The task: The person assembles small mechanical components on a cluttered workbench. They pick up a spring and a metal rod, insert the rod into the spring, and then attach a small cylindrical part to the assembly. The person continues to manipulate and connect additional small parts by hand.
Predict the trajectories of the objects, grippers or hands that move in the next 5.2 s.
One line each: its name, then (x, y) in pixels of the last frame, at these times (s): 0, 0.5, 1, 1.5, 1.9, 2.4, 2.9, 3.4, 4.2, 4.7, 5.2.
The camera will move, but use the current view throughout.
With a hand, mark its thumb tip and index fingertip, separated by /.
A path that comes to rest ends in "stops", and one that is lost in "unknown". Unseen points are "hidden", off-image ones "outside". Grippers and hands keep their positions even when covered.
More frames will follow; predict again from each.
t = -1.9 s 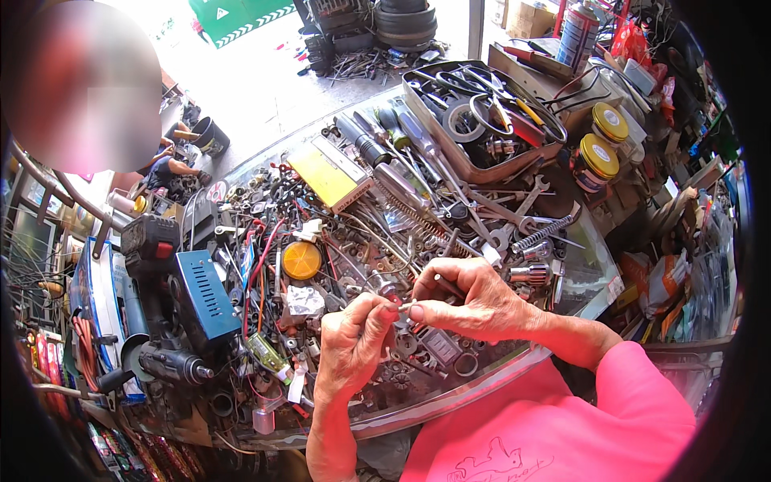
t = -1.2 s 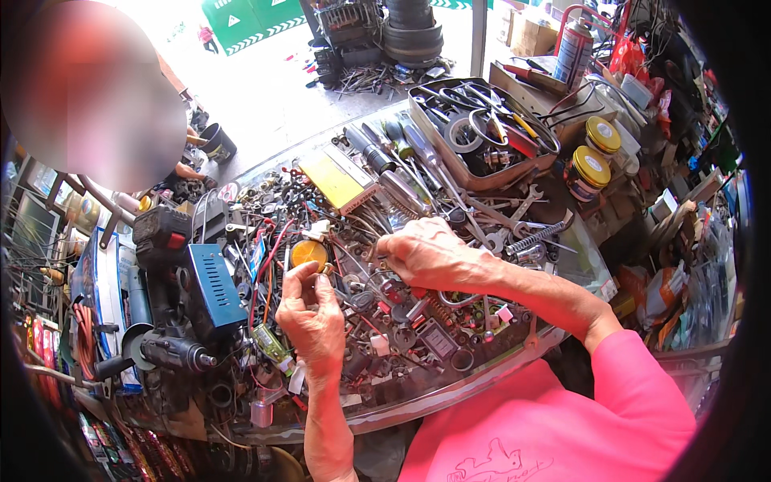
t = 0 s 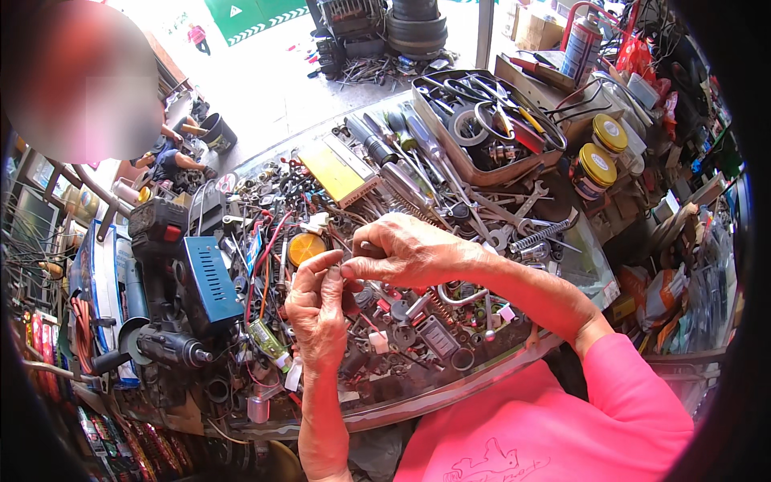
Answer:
left hand: (338, 270)/(339, 255) (337, 273)/(315, 247) (435, 384)/(270, 226) (702, 312)/(657, 64) (697, 292)/(648, 69) (671, 293)/(627, 86) (677, 294)/(653, 110) (663, 281)/(641, 106) (667, 264)/(659, 121) (647, 264)/(648, 121) (345, 241)/(339, 214)
right hand: (346, 269)/(373, 269) (343, 264)/(370, 265) (334, 271)/(352, 263) (344, 270)/(362, 261) (346, 273)/(364, 263) (348, 275)/(366, 266) (352, 275)/(369, 263) (345, 276)/(361, 263) (348, 272)/(364, 262) (347, 263)/(357, 254) (362, 223)/(383, 234)

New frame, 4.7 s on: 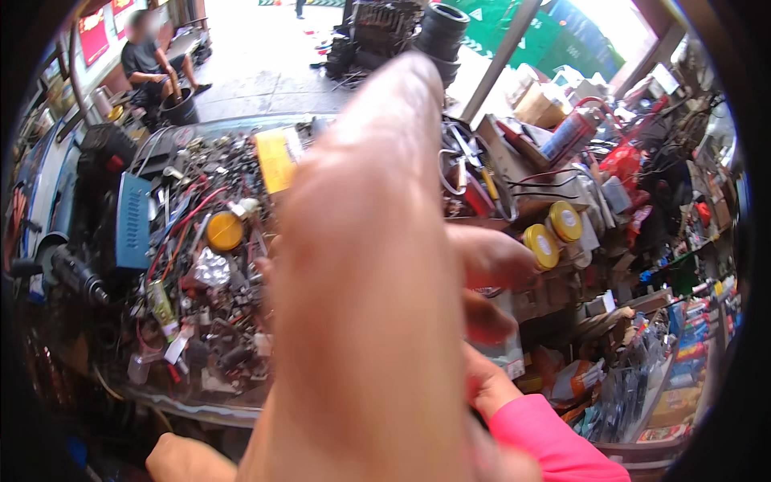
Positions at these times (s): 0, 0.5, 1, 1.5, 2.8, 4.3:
left hand: (546, 370)/(602, 222) (259, 238)/(262, 210) (290, 286)/(290, 265) (288, 290)/(289, 274) (263, 252)/(261, 253) (253, 253)/(255, 235)
right hand: (255, 261)/(268, 255) (279, 227)/(297, 244) (297, 233)/(316, 230) (292, 243)/(305, 238) (274, 254)/(271, 239) (264, 240)/(258, 240)

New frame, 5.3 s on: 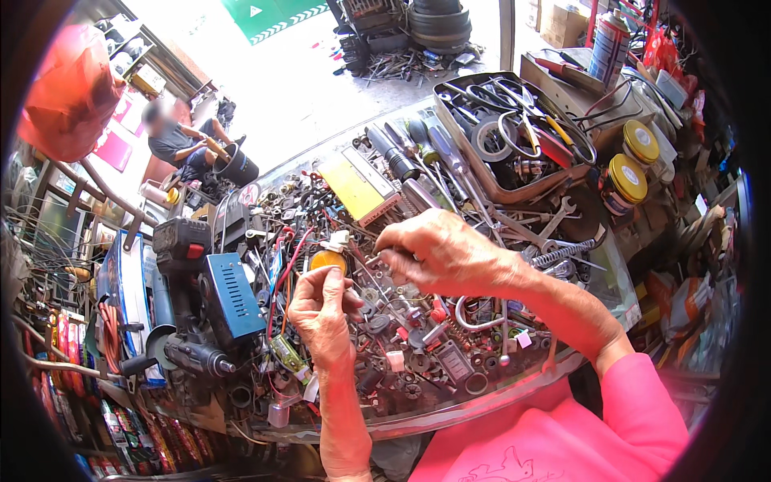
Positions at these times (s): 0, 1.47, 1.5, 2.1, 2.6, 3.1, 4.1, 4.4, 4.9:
dark metal rod: (383, 255) (414, 227) (415, 228) hidden hidden hidden hidden hidden (402, 256)
small silver cylindrical part: hidden hidden hidden hidden hidden (391, 286) (411, 293) (417, 295) (388, 281)
left hand: (335, 271)/(335, 269) (344, 273)/(346, 267) (344, 273)/(347, 267) (362, 277)/(361, 277) (415, 313)/(419, 300) (378, 296)/(381, 281) (420, 314)/(421, 301) (412, 306)/(408, 298) (387, 287)/(384, 279)
right hand: (389, 259)/(397, 258) (399, 240)/(394, 233) (399, 243)/(396, 235) (411, 253)/(413, 244) (427, 263)/(421, 256) (444, 290)/(437, 284) (431, 253)/(431, 249) (421, 267)/(428, 253) (387, 270)/(383, 261)

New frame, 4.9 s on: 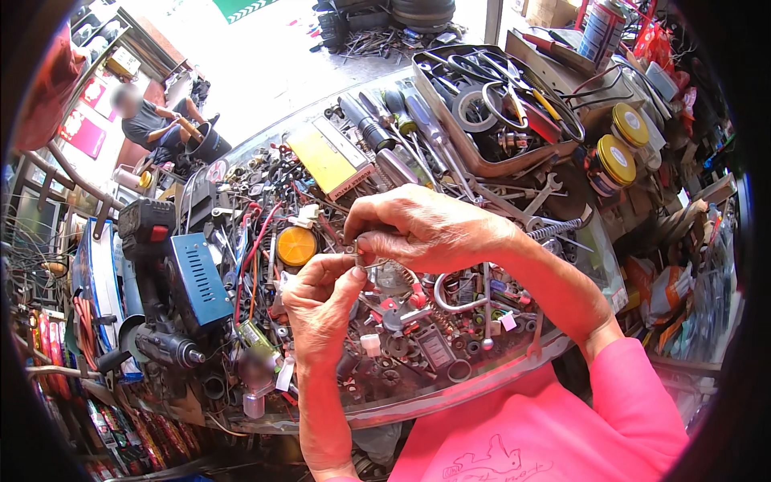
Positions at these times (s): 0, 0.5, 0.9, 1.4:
dark metal rod: (376, 231) (379, 227) (387, 218) hidden
right hand: (359, 247)/(355, 237) (368, 242)/(367, 242) (368, 234)/(379, 229) (416, 262)/(418, 251)

